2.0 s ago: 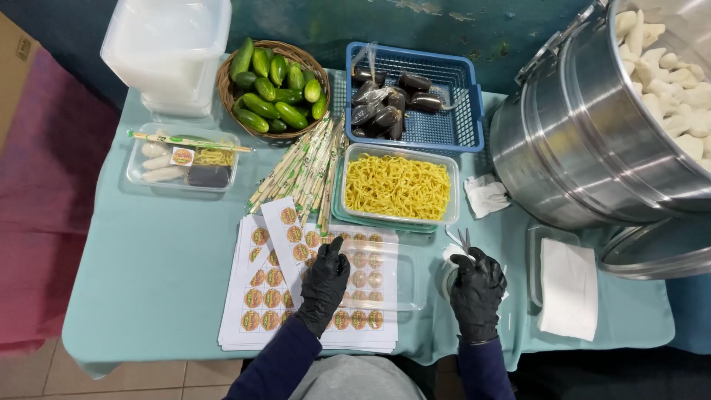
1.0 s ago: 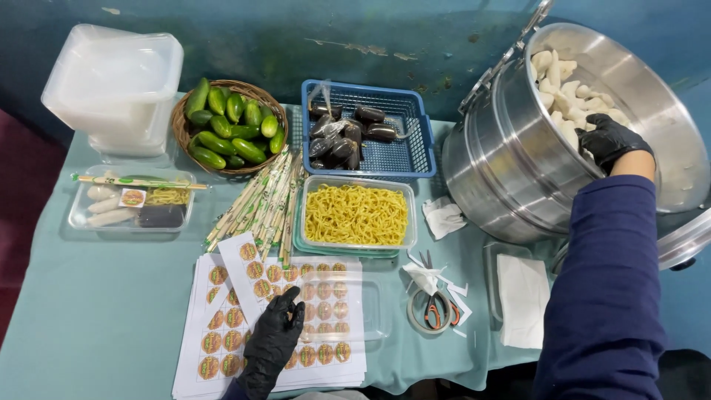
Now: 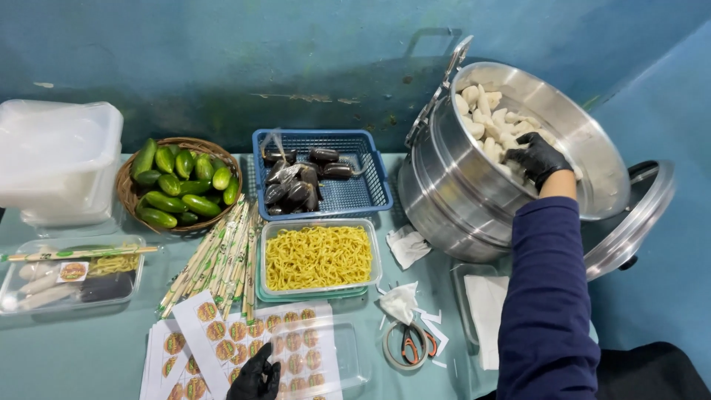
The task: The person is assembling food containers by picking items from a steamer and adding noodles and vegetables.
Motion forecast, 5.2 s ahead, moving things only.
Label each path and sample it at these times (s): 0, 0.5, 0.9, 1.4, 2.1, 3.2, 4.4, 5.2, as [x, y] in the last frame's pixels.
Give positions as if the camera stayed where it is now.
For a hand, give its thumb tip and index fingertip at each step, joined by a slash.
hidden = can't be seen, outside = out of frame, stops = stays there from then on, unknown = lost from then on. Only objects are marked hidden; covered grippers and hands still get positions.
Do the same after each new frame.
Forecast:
white cylindrical dumpling: hidden [572, 134] [359, 308] [294, 362] [292, 367] [297, 365] [300, 381] [315, 349]
white cylindrical dumpling: hidden [563, 120] [433, 243] [282, 386] [294, 383] [294, 383] hidden [292, 382]
right hand: [503, 154]/[516, 144] [593, 112]/[584, 94] [356, 331]/[337, 297] [283, 384]/[275, 355] [287, 368]/[282, 356] [323, 352]/[330, 356] [291, 387]/[294, 371] [332, 357]/[329, 339]

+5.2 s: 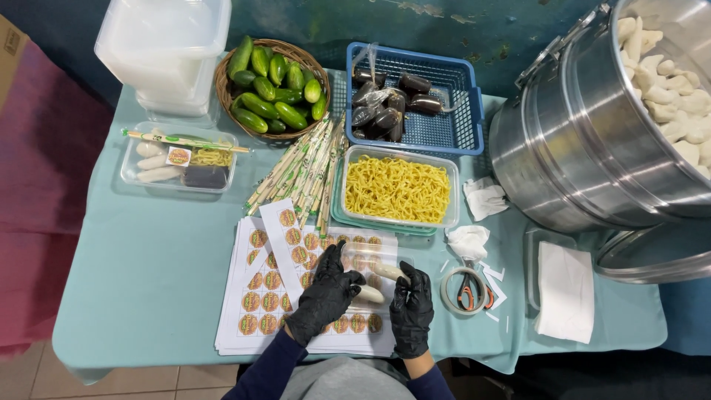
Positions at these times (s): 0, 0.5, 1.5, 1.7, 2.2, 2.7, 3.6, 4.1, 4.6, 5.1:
white cylindrical dumpling: [389, 271] [385, 271] [365, 282] stops
left hand: [356, 286]/[362, 281] [357, 296]/[348, 290] [363, 316]/[354, 257] [363, 310]/[363, 266] [361, 309]/[362, 274] [365, 308]/[364, 273] [285, 118]/[260, 75] [305, 152]/[289, 111] [223, 211]/[193, 172] [225, 216]/[196, 180]
right hand: [406, 282]/[405, 265] [400, 278]/[399, 263] [379, 282]/[372, 269] [373, 284]/[367, 273] [378, 278]/[371, 268] [409, 219]/[408, 206] [448, 248]/[446, 229] [574, 190]/[596, 171] outside [688, 145]/[684, 109]

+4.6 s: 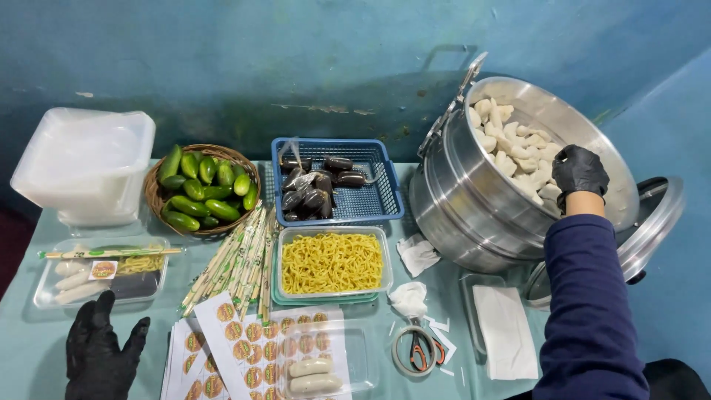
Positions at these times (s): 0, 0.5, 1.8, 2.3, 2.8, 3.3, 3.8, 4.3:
white folded dumpling: hidden hidden hidden [425, 206] [303, 336] [295, 348] stops
left hand: [143, 326]/[107, 293] [148, 330]/[112, 299] [154, 342]/[124, 311] [181, 339]/[159, 307] [232, 347]/[215, 317] [264, 346]/[254, 314] [287, 357]/[276, 324] [282, 355]/[277, 325]
right hand: [558, 159]/[555, 155] [540, 185]/[530, 158] [506, 140]/[509, 133] [437, 212]/[432, 190] [309, 337]/[308, 316] [301, 346]/[303, 335] [319, 337]/[318, 324] [367, 339]/[367, 324]

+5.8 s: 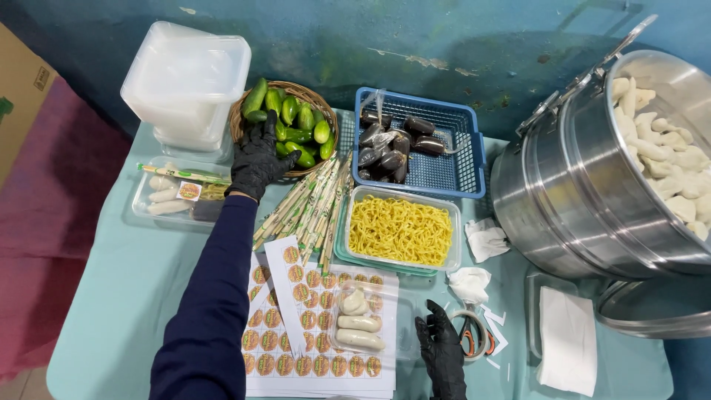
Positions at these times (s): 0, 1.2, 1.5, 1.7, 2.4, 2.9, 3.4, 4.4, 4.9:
small green cucumber: hidden [391, 302] [384, 303] [377, 300] [371, 296] [379, 297] stops
dark sauce packet: [389, 162] [389, 162] [389, 162] [389, 162] [389, 162] [389, 162] [389, 162] [391, 159] [408, 302]
left hand: [297, 153]/[272, 111] [383, 339]/[378, 278] [353, 310]/[357, 288] [352, 309]/[356, 287] [351, 310]/[354, 284] [350, 311]/[354, 286] [331, 306]/[334, 280] [328, 320]/[329, 295] [353, 326]/[356, 299]
right hand: [420, 321]/[427, 303] [389, 317]/[398, 286] [392, 315]/[391, 290] [387, 311]/[383, 288] [379, 304]/[380, 289] [424, 264]/[425, 250] [403, 186]/[403, 170] [394, 146]/[399, 139] [412, 301]/[412, 283]

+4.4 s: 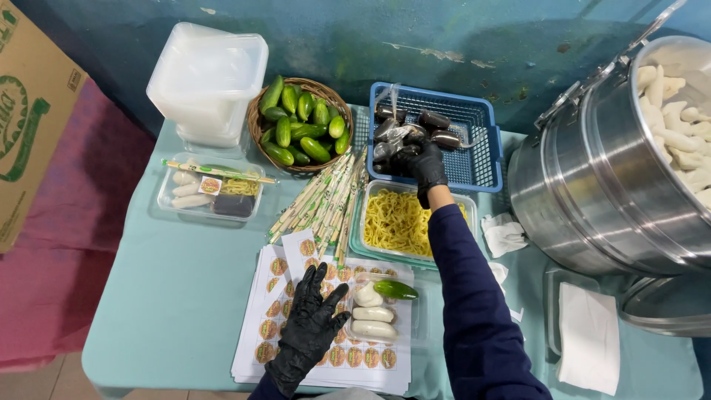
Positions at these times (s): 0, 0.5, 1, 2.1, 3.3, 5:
dark sauce packet: [407, 154] [425, 295] [408, 324] [413, 324] [410, 325] [447, 310]
left hand: [345, 312]/[346, 287] [370, 318]/[373, 292] [388, 332]/[393, 310] [401, 337]/[412, 316] [378, 317]/[401, 304] [403, 353]/[397, 335]
right hand: [410, 141]/[415, 134] [429, 294]/[429, 276] [414, 325]/[416, 305] [430, 333]/[424, 312] [438, 335]/[427, 315] [456, 316]/[445, 302]

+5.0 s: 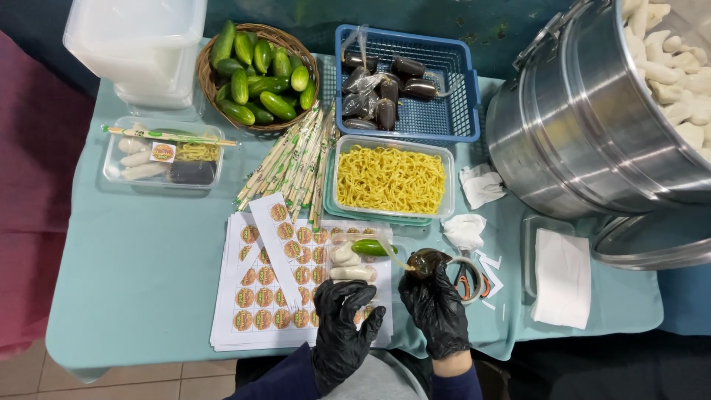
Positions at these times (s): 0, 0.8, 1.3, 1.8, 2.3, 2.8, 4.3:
dark sauce packet: [425, 263] [402, 273] [395, 280] [392, 285] [400, 283] [389, 281] [388, 283]
left hand: [380, 308]/[373, 291] [388, 293]/[384, 268] [384, 297]/[380, 268] [383, 295]/[383, 270] [362, 290]/[366, 266] [361, 285]/[367, 269] [339, 260]/[348, 240]
right hand: [434, 268]/[423, 256] [414, 277]/[401, 258] [399, 282]/[402, 260] [396, 295]/[392, 268] [401, 282]/[405, 268] [408, 284]/[399, 266] [377, 276]/[378, 275]

